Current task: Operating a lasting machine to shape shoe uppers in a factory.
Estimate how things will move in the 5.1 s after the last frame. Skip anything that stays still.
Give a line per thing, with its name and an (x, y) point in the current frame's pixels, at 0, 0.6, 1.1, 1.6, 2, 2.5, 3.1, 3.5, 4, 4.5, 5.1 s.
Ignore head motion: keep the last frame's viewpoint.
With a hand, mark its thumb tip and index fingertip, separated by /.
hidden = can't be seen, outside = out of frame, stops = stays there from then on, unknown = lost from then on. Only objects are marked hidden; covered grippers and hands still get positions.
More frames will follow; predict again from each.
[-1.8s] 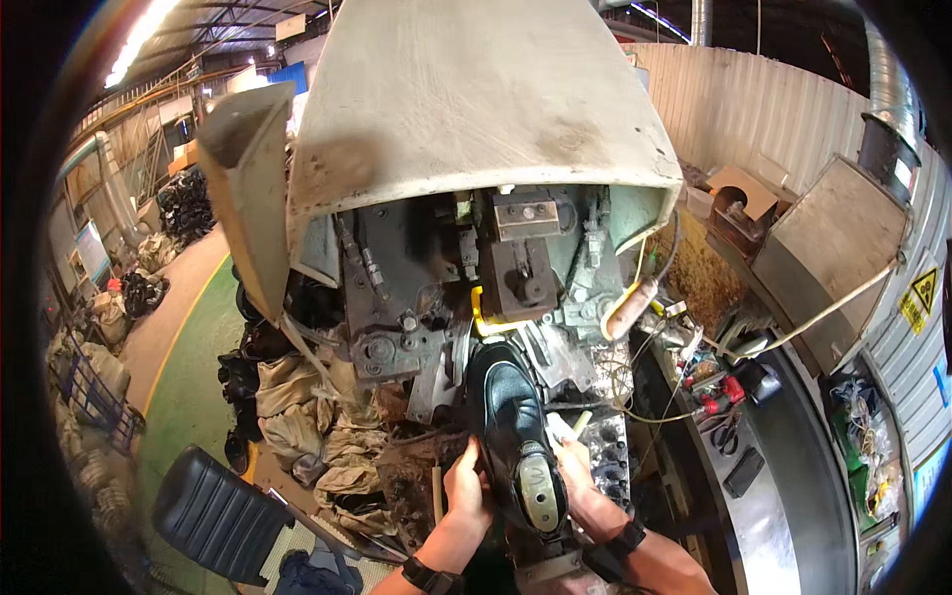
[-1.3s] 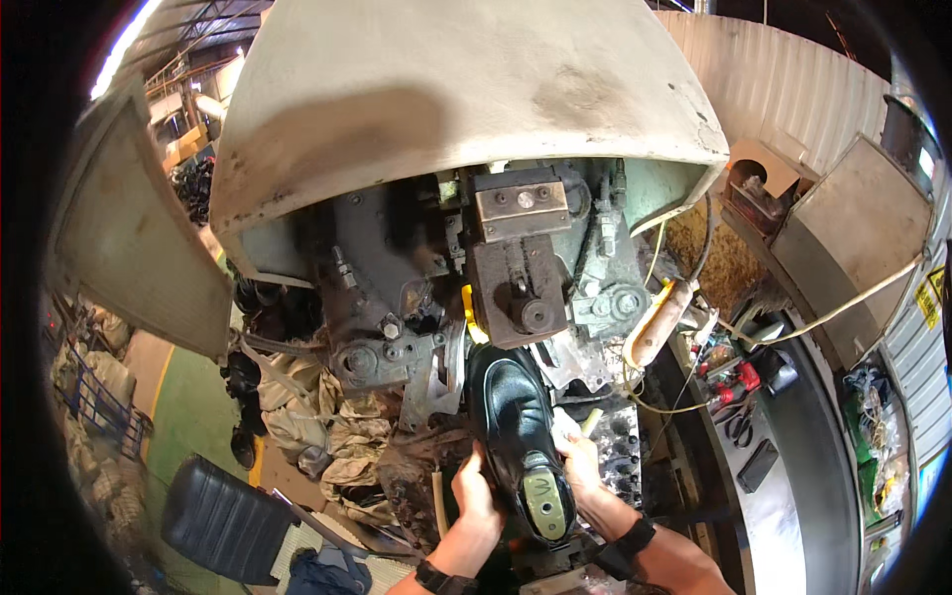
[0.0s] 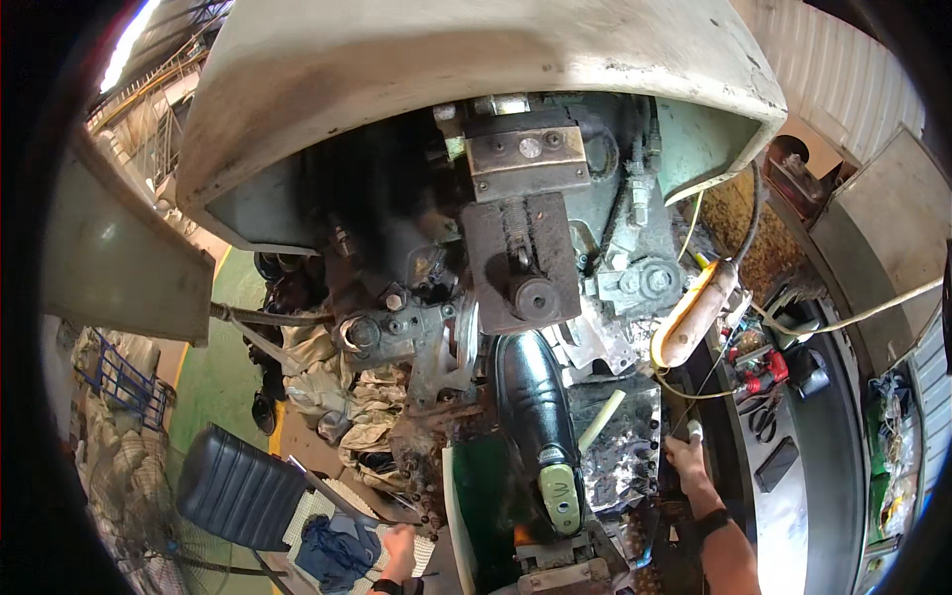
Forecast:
left hand: (425, 511)/(426, 513) (449, 509)/(443, 503) (522, 453)/(507, 418) unknown
right hand: (675, 438)/(683, 429) (690, 469)/(696, 462) outside outside outside outside outside outside outside outside outside

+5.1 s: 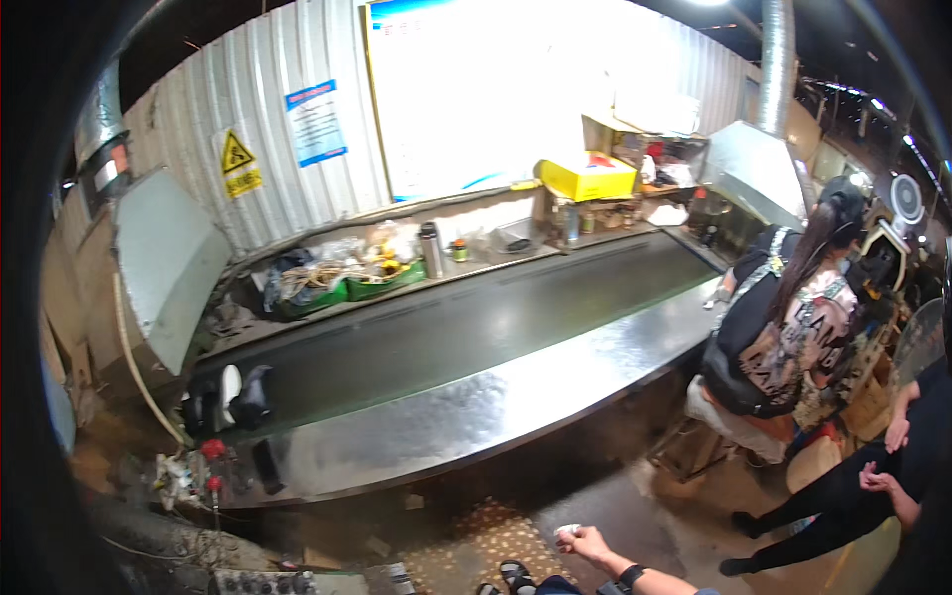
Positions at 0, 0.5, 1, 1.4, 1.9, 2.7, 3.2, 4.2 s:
black leather shoe on green last: hidden outside (442, 460) (565, 289) stops
black leather shoe upper: (253, 397) (253, 397) (253, 397) (253, 397) (253, 397) (253, 397) (299, 414) (404, 439)
right hand: (555, 534)/(552, 537) (421, 536)/(410, 533) (487, 421)/(490, 415) (503, 347)/(521, 331) (385, 451)/(350, 470) (400, 420)/(379, 425) (385, 400)/(370, 408) (423, 439)/(439, 436)

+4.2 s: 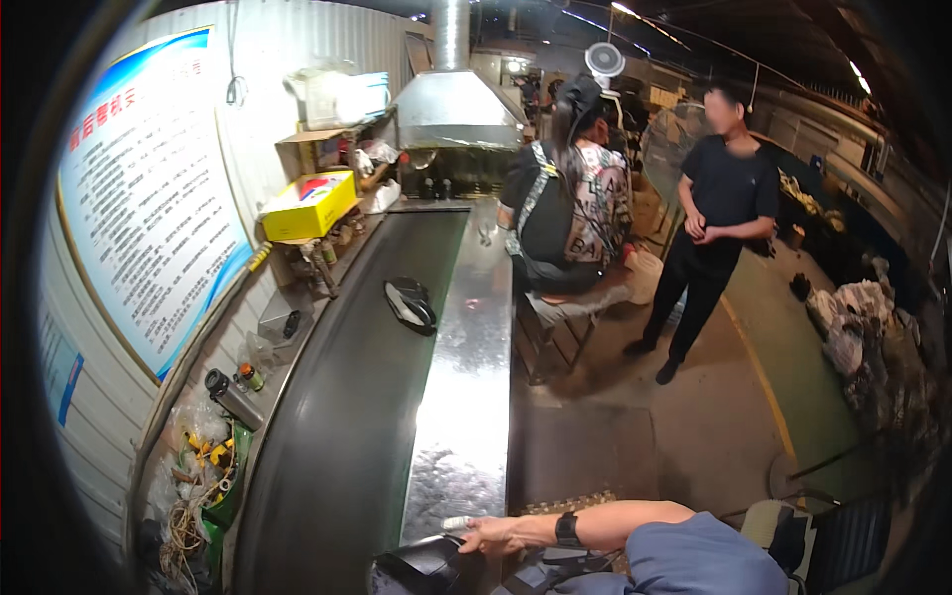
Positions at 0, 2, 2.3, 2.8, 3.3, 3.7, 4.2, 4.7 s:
black leather shoe upper: (424, 568) (476, 572) (483, 566) outside outside hidden hidden hidden
green shoe last with white insole: hidden (520, 563) (536, 550) (583, 581) outside hidden hidden outside
left hand: outside (406, 592)/outside (432, 566)/(423, 588) outside unknown
right hand: (458, 548)/(450, 531) (540, 568)/(493, 542) (560, 552)/(516, 544) outside/(468, 580) unknown

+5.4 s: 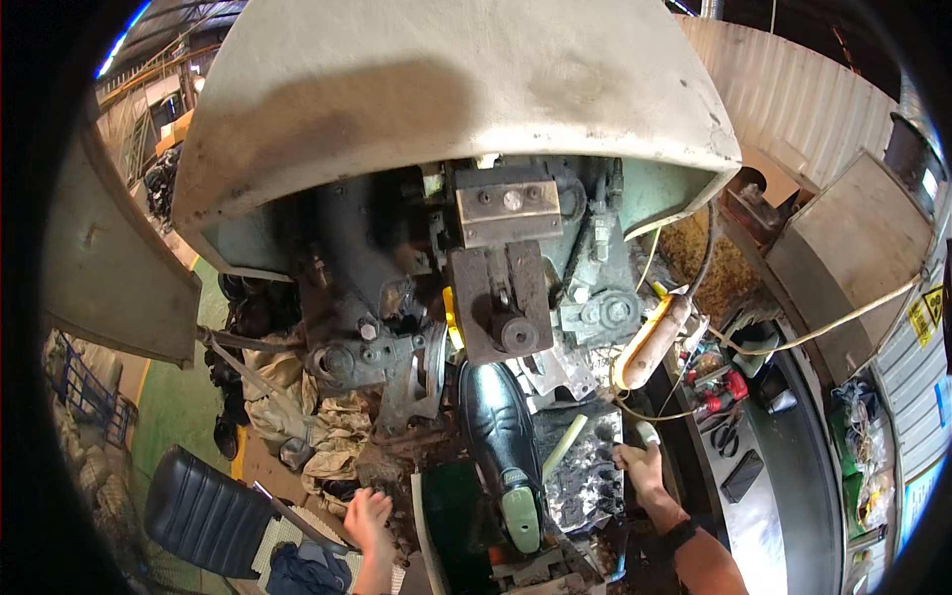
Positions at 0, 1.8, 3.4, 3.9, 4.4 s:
right hand: (614, 448)/(619, 446) outside outside outside outside

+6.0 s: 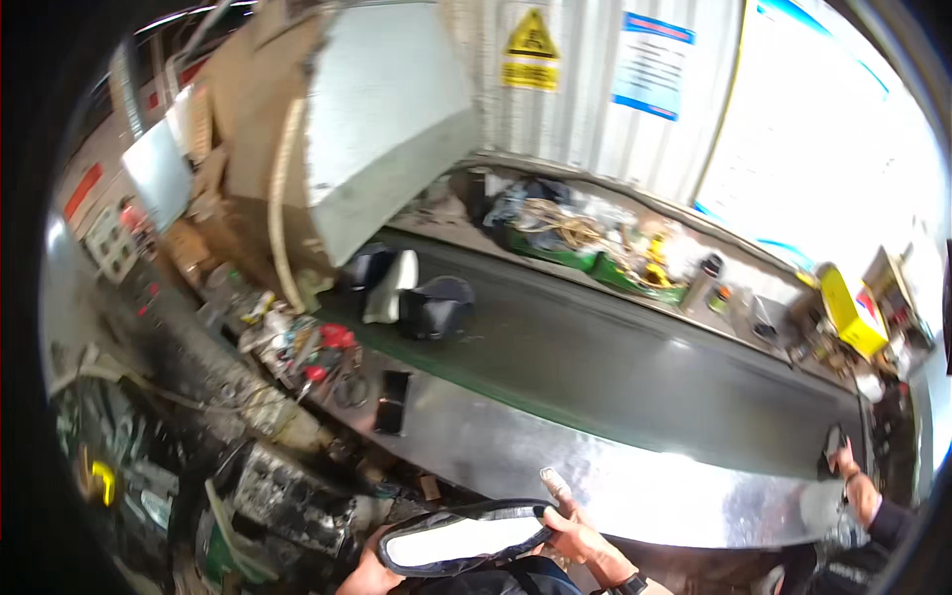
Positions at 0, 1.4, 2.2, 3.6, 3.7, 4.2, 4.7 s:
black leather shoe upper: (464, 541) (776, 426) stops
green shoe last with white insole: (464, 538) (773, 423) stops
black leather shoe upper: (436, 308) (443, 304) (533, 403) (556, 501) (540, 488) (529, 480) (512, 470)
green shoe last with white insole: (393, 286) (393, 286) (410, 288) (538, 414) (543, 415) (545, 513) (535, 516)
left hand: (401, 523)/(426, 517) (452, 338)/(458, 302) (401, 334)/(386, 297) (545, 421)/(550, 441) (544, 422)/(544, 436) (521, 414)/(514, 419) (499, 409)/(498, 416)
right hand: (548, 498)/(550, 472) (535, 484)/(533, 481) (542, 455)/(565, 461) (578, 558)/(604, 536) (529, 561)/(552, 542) (517, 539)/(566, 503) (545, 513)/(550, 503)

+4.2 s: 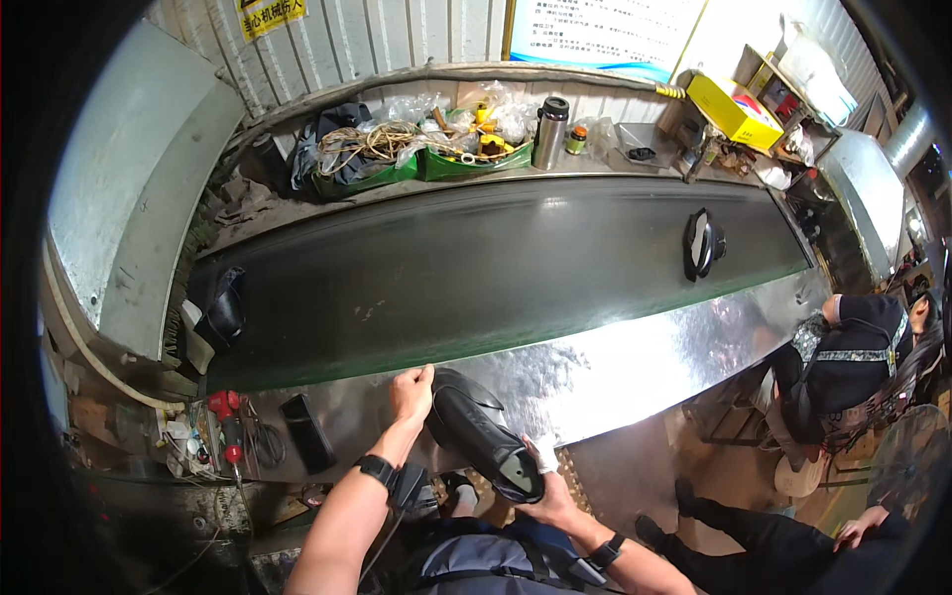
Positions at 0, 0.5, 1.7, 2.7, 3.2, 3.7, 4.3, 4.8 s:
black leather shoe upper: (479, 431) (458, 426) (468, 427) (470, 457) (391, 579) outside outside outside
green shoe last with white insole: (513, 472) (500, 467) (514, 462) (519, 507) outside outside outside outside
left hand: (430, 364)/(426, 372) (408, 368)/(412, 375) (413, 367)/(420, 378) (425, 401)/(416, 399) (310, 560)/(302, 554) unknown
right hand: (507, 498)/(530, 438) (515, 461)/(514, 442) (511, 488)/(522, 437) (516, 468)/(517, 426) (394, 562)/(377, 527) outside outside outside

